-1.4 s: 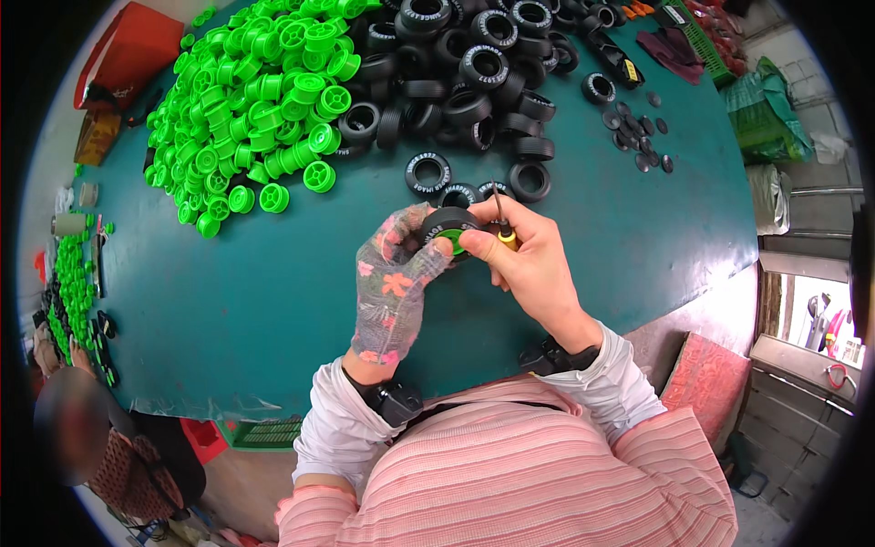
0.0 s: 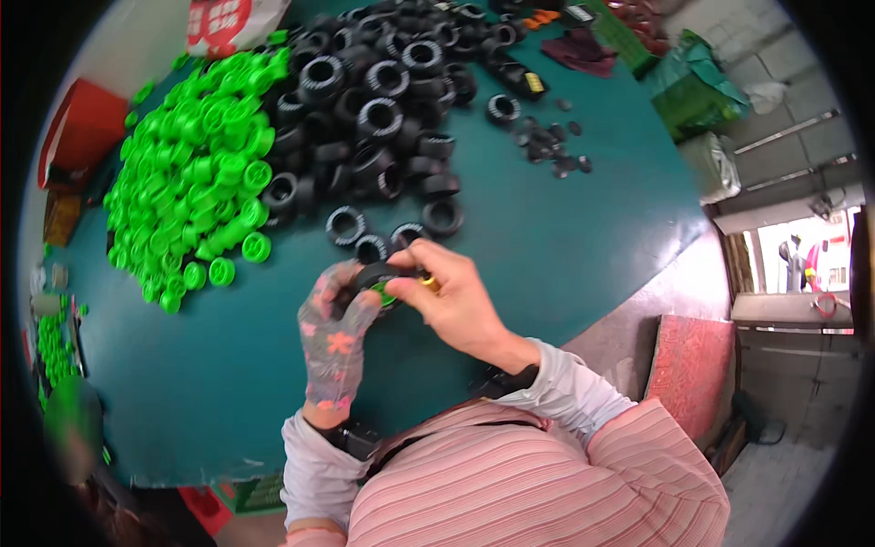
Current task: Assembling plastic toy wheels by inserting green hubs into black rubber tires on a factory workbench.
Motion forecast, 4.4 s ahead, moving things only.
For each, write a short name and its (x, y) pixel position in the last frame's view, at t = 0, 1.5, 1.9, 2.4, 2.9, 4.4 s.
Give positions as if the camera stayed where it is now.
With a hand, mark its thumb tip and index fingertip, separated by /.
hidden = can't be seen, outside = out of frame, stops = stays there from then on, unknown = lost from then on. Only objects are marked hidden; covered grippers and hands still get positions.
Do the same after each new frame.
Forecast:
black toy wheel with green hub: (381, 284) (359, 283) (334, 290) (342, 307) (350, 312) (311, 304)
yellow-handled awl: (428, 280) (410, 272) (398, 271) (386, 298) (392, 298) (342, 305)
left hand: (376, 292)/(364, 268) (352, 285)/(355, 262) (314, 287)/(328, 278) (331, 305)/(331, 285) (327, 298)/(341, 289) (321, 309)/(302, 275)
right hand: (389, 286)/(398, 269) (370, 277)/(371, 261) (360, 278)/(359, 268) (351, 308)/(358, 288) (362, 308)/(364, 291) (344, 312)/(350, 310)

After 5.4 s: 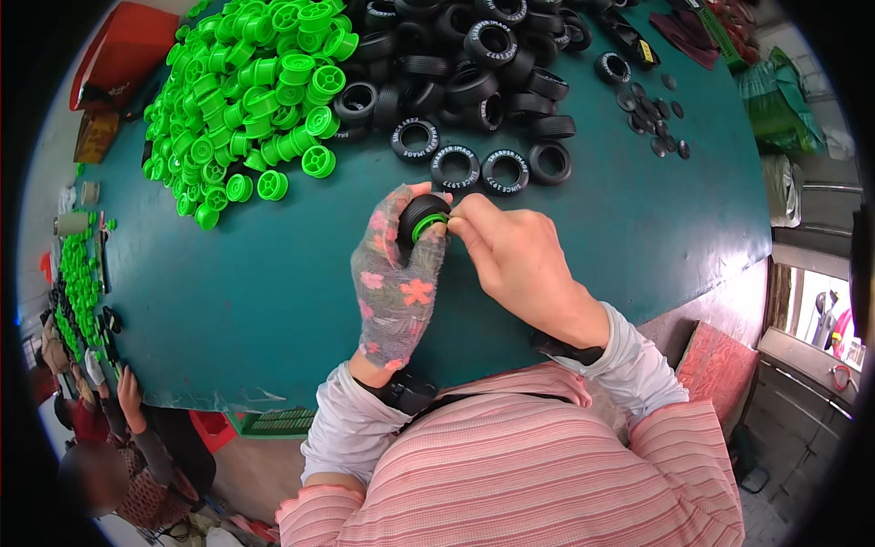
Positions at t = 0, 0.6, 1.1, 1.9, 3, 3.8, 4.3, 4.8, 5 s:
black toy wheel with green hub: (425, 222) (429, 225) (435, 222) (439, 227) (440, 212) (448, 224) (434, 213) (433, 231) (434, 221)
left hand: (440, 224)/(424, 185) (442, 229)/(426, 187) (450, 224)/(434, 181) (447, 232)/(434, 192) (451, 222)/(431, 167) (463, 236)/(450, 183) (450, 219)/(433, 173) (454, 239)/(445, 192) (453, 227)/(435, 178)
right hand: (458, 227)/(461, 219) (463, 232)/(469, 223) (470, 228)/(481, 227) (472, 240)/(474, 229) (480, 231)/(472, 184) (478, 234)/(471, 195) (473, 223)/(472, 189) (472, 237)/(462, 199) (476, 233)/(467, 202)

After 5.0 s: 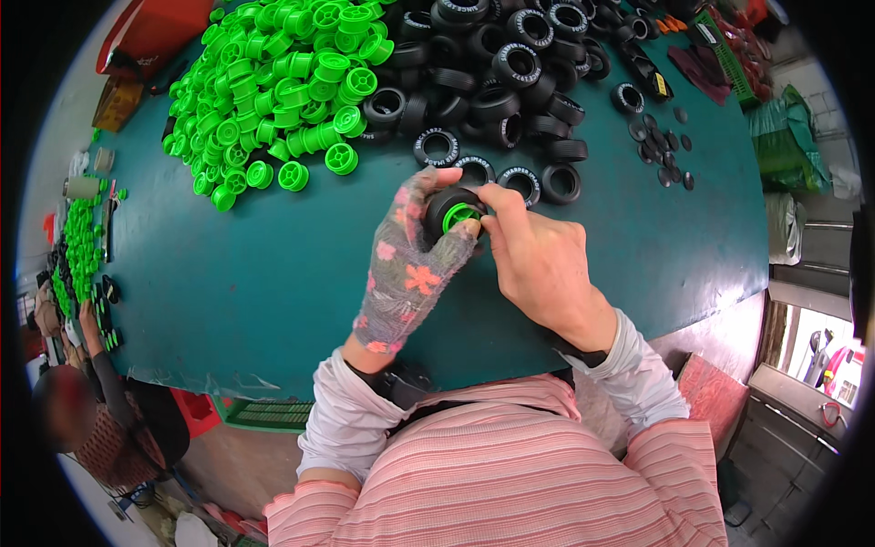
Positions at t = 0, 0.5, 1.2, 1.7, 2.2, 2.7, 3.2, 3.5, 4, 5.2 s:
black toy wheel with green hub: (455, 215) (465, 222) (457, 216) (458, 228) (463, 213) (474, 214) (472, 221) stops
yellow-handled awl: hidden hidden hidden hidden (545, 229) (537, 239) (535, 230) (531, 231) (518, 231) (528, 242)
left hand: (473, 221)/(459, 177) (495, 240)/(487, 190) (481, 217)/(463, 177) (474, 231)/(468, 188) (484, 211)/(480, 177) (469, 215)/(476, 197) (464, 216)/(464, 198) (464, 219)/(466, 199) (429, 213)/(433, 199) (477, 260)/(426, 170)
right hand: (491, 229)/(487, 200) (482, 227)/(482, 197) (491, 227)/(493, 195) (489, 232)/(476, 197) (504, 221)/(515, 191) (503, 208)/(497, 206) (490, 226)/(495, 195) (482, 219)/(491, 195) (475, 204)/(470, 200) (486, 229)/(481, 210)

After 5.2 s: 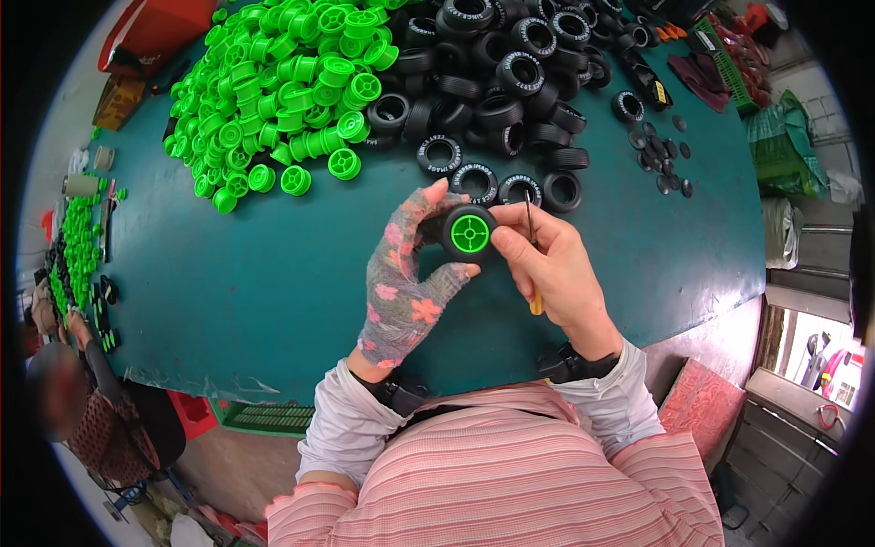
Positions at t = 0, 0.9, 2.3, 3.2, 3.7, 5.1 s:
black toy wheel with green hub: (469, 232) (280, 285) stops
black rubber tire with white lettering: (473, 185) (432, 254) (438, 220) (427, 218) (435, 220) (399, 301)
green plastic hub: (343, 164) (337, 168) (446, 221) (440, 226) (441, 224) hidden
left hand: (484, 269)/(436, 179) (322, 182)/(307, 154) (419, 214)/(432, 179) (419, 224)/(422, 182) (457, 216)/(452, 178) (312, 373)/(323, 333)
right hand: (493, 238)/(488, 219) (430, 277)/(433, 246) (436, 234)/(444, 189) (431, 237)/(437, 207) (449, 231)/(471, 192) (318, 367)/(327, 339)

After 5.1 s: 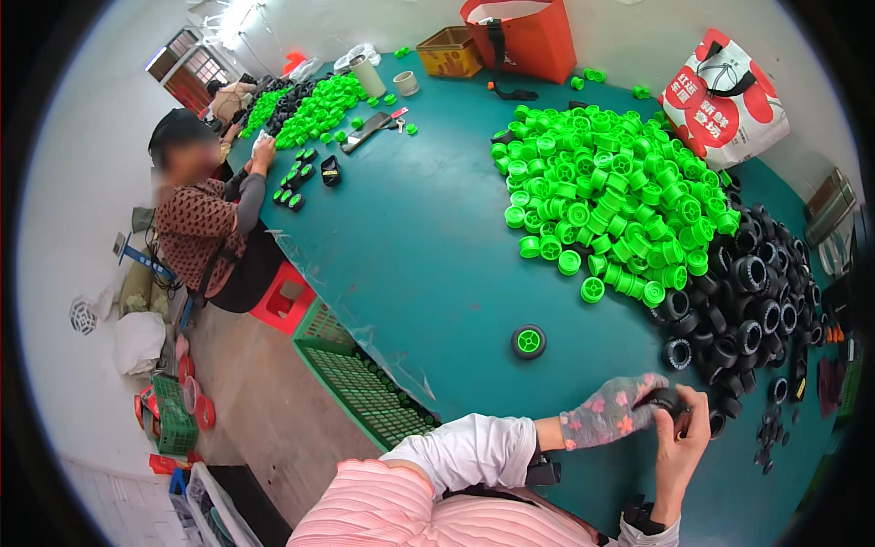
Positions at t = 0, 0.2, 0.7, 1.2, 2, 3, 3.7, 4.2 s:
black rubber tire with white lettering: (663, 405) (668, 398) (699, 381) (694, 387) stops
left hand: (662, 409)/(667, 395) (665, 399)/(666, 382) (697, 383)/(695, 367) (694, 380)/(696, 372) (694, 382)/(694, 364) (686, 387)/(688, 367) stops
right hand: (661, 408)/(675, 399) (664, 397)/(678, 387) (704, 381)/(707, 379) (697, 388)/(703, 386) (695, 389)/(702, 383) (698, 382)/(708, 372) (698, 386)/(702, 379) (693, 385)/(700, 380)

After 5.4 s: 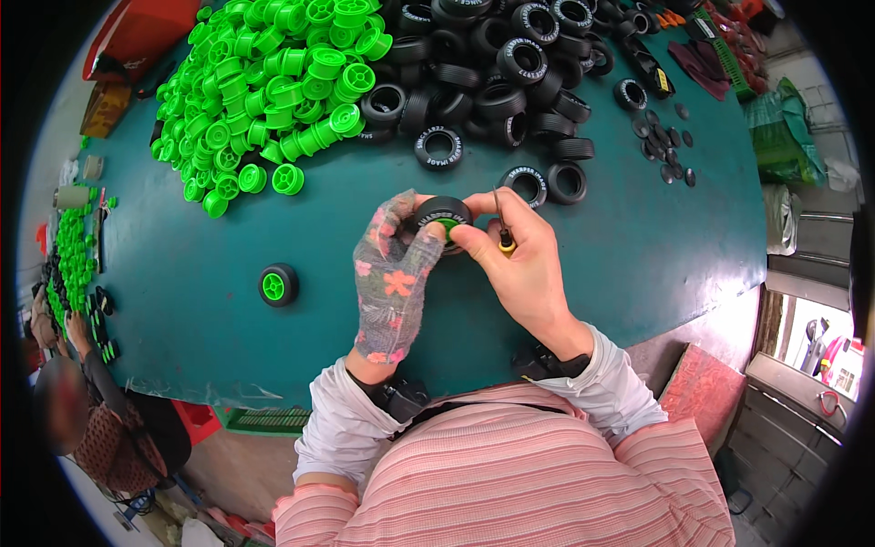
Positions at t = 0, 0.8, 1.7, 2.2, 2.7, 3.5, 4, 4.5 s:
yellow-handled awl: (505, 238) (512, 249) (517, 229) (518, 243) (524, 233) (521, 241) (525, 241) (466, 226)
black rubber tire with white lettering: (442, 223) (450, 231) (456, 233) (456, 231) (464, 229) (460, 227) (448, 230) (425, 223)
green plastic hub: (446, 230) hidden (459, 239) (459, 238) (465, 236) (462, 230) (447, 235) (426, 227)
left hand: (442, 225)/(430, 196) (457, 237)/(443, 200) (452, 231)/(447, 207) (447, 225)/(437, 204) (449, 219)/(444, 198) (447, 221)/(447, 203) (461, 255)/(429, 176) (435, 222)/(425, 180)
right hand: (457, 235)/(467, 217) (464, 239)/(476, 214) (465, 235)/(477, 217) (468, 239)/(481, 219) (475, 234)/(482, 217) (474, 230)/(476, 224) (470, 232)/(477, 225) (463, 232)/(474, 237)

